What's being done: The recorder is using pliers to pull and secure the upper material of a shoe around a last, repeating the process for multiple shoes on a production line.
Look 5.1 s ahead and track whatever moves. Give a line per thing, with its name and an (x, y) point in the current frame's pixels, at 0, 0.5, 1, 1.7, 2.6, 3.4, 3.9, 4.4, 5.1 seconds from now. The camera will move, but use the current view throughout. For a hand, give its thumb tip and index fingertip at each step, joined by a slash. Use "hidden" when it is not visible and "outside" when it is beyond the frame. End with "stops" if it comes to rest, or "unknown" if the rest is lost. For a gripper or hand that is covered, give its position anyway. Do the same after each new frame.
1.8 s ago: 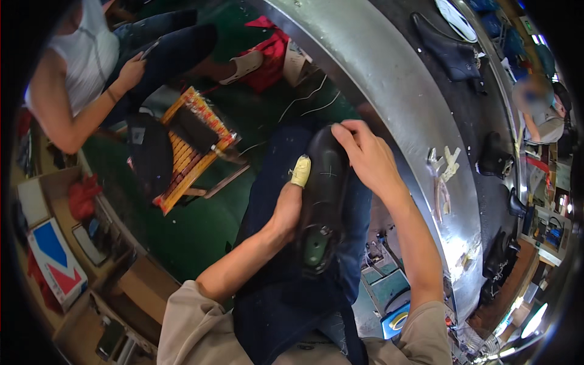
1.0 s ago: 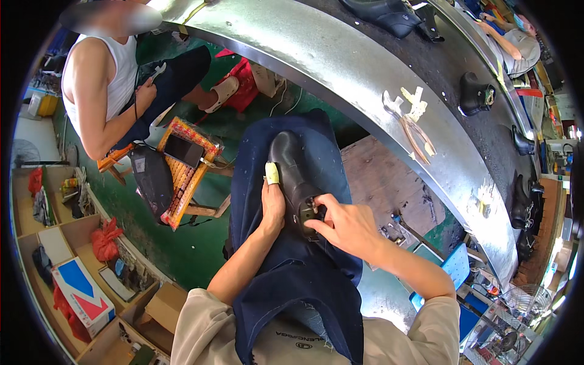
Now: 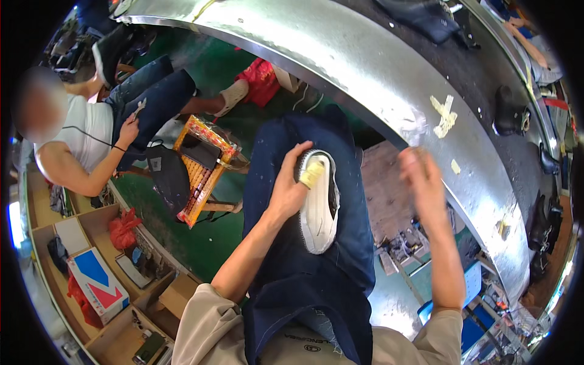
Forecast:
black leather ankle boot on a last: (318, 199) (320, 205) (310, 210) (315, 207) (323, 204) (320, 196) (322, 195) (326, 194) (316, 199)
metal lasting pliers: (412, 169) (348, 201) (329, 201) (348, 195) (329, 225) (321, 229) (342, 234) (329, 213) (325, 189)
left hand: (315, 171)/(310, 145) (322, 186)/(316, 157) (291, 187)/(305, 157) (316, 178)/(316, 158) (308, 194)/(309, 167) (306, 195)/(321, 201) (314, 209)/(308, 195) (314, 223)/(296, 189) (294, 190)/(293, 166)
right hand: (402, 159)/(399, 156) (342, 209)/(334, 217) (329, 218)/(335, 215) (345, 222)/(352, 215) (352, 227)/(352, 223) (314, 239)/(321, 239) (342, 248)/(356, 250) (333, 223)/(340, 211) (331, 206)/(343, 198)

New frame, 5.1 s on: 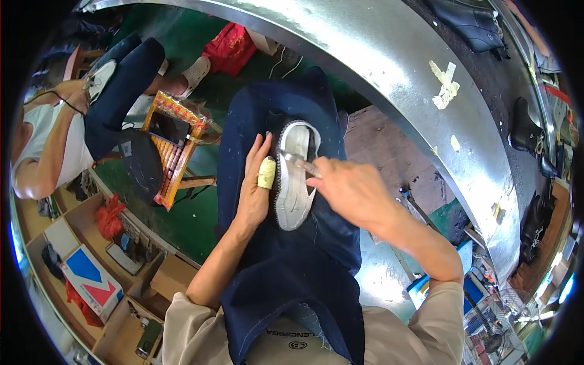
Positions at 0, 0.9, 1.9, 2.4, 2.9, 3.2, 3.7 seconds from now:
black leather ankle boot on a last: (295, 173) (287, 176) (255, 177) (309, 162) (310, 161) (306, 164) (292, 159)
metal lasting pliers: (304, 165) (287, 153) (327, 161) (336, 194) (325, 173) (313, 182) (315, 180)
left hand: (270, 165)/(268, 138) (285, 163)/(266, 127) (208, 150)/(209, 131) (281, 128)/(297, 121) (287, 158)/(285, 129) (287, 166)/(287, 141) (287, 163)/(276, 144)
right hand: (312, 182)/(325, 173) (293, 167)/(308, 158) (313, 172)/(311, 167) (336, 193)/(323, 194) (345, 185)/(348, 177) (326, 195)/(336, 191) (312, 200)/(320, 202)

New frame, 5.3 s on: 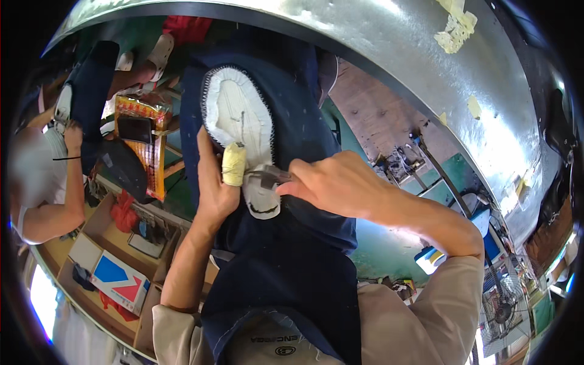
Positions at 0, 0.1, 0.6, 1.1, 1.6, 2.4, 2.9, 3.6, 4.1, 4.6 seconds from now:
black leather ankle boot on a last: (243, 139) (246, 141) (243, 137) (264, 131) (278, 126) (267, 142) (266, 146) (273, 137) (242, 137) (246, 121)
metal lasting pliers: (274, 177) (273, 177) (279, 186) (308, 158) (277, 178) (268, 140) (272, 140) (317, 139) (343, 103) (435, 50)
left hand: (236, 151)/(212, 119) (244, 156)/(219, 121) (244, 160)/(205, 118) (269, 168)/(220, 126) (296, 186)/(236, 116) (229, 127)/(241, 100) (236, 134)/(243, 107) (278, 120)/(247, 94) (225, 124)/(226, 100) (200, 106)/(234, 93)
right hand: (278, 193)/(308, 180) (284, 183)/(308, 187) (287, 200)/(311, 189) (308, 188)/(324, 177) (298, 187)/(307, 177) (274, 165)/(289, 163) (286, 163)/(302, 163) (309, 146)/(308, 150) (346, 118)/(350, 117) (366, 121)/(363, 94)

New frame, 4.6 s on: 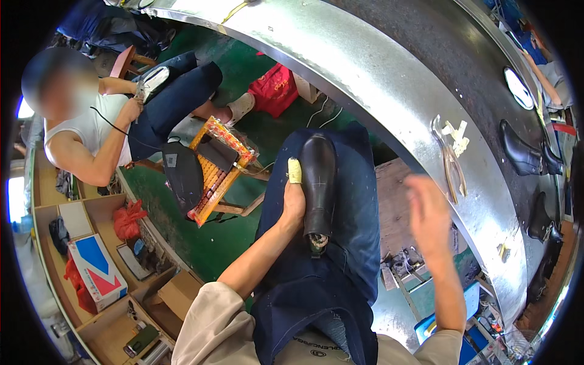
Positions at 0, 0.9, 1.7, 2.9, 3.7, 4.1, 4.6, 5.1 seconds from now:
black leather ankle boot on a last: (318, 190) (491, 95) (508, 119) stops
metal lasting pliers: (449, 160) (449, 160) (449, 160) (449, 160) (439, 131) (388, 237) (348, 247) (398, 216)
black leather ankle boot on a last: (518, 89) (518, 89) (521, 103) (339, 211) (322, 204) (324, 193) (326, 202) (320, 179)
left hand: (293, 164)/(315, 168) (350, 115)/(355, 103) (388, 126)/(396, 110) (313, 195)/(324, 185) (304, 170)/(327, 182) (306, 157)/(328, 169) (312, 168)/(315, 169) (273, 144)/(318, 142)
right hand: (406, 199)/(409, 182) (504, 101)/(512, 109) (521, 124)/(523, 110) (359, 204)/(354, 194) (441, 141)/(447, 122) (383, 239)/(373, 235) (350, 261)/(356, 262) (389, 214)/(382, 210)

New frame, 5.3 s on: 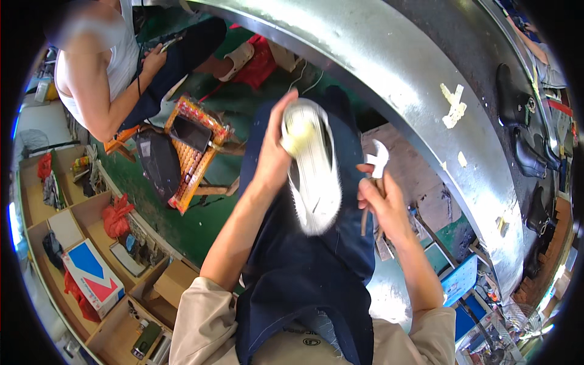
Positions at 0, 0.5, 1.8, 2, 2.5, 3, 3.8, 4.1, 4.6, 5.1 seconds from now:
metal lasting pliers: (375, 178) (356, 152) (321, 177) (343, 173) (359, 226) (374, 182) (347, 180) (322, 187) (332, 179) (315, 170)
black leather ankle boot on a last: (312, 167) (310, 176) (308, 182) (312, 178) (327, 169) (319, 172) (332, 172) (323, 174) (315, 169) (313, 171)
left hand: (303, 135)/(295, 97) (305, 154)/(301, 121) (311, 154)/(315, 133) (319, 156)/(324, 131) (348, 193)/(350, 181) (289, 141)/(310, 140) (306, 146)/(320, 131) (297, 165)/(302, 146) (309, 180)/(294, 154) (314, 182)/(290, 151)
right hand: (362, 182)/(357, 171) (338, 166)/(338, 151) (314, 198)/(319, 191) (329, 191)/(333, 184) (364, 195)/(342, 210) (369, 184)/(362, 176) (344, 196)/(352, 185) (334, 200)/(347, 195) (331, 200)/(341, 197) (325, 184)/(339, 177)

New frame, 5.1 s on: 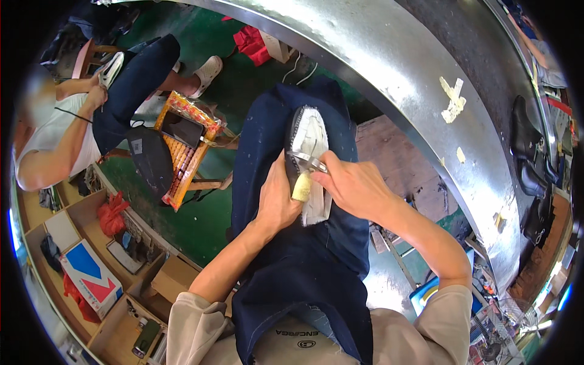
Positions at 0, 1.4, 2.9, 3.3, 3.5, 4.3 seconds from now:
metal lasting pliers: (310, 162) (325, 175) (374, 155) (319, 175) (319, 178) (299, 204)
left hand: (309, 175)/(284, 143) (299, 150)/(292, 135) (310, 191)/(280, 150) (317, 192)/(285, 149) (320, 195)/(289, 151) (285, 173)/(303, 181)
right hand: (320, 178)/(335, 170) (324, 178)/(321, 191) (368, 162)/(363, 161) (337, 184)/(335, 174) (335, 195)/(338, 182) (299, 217)/(301, 225)

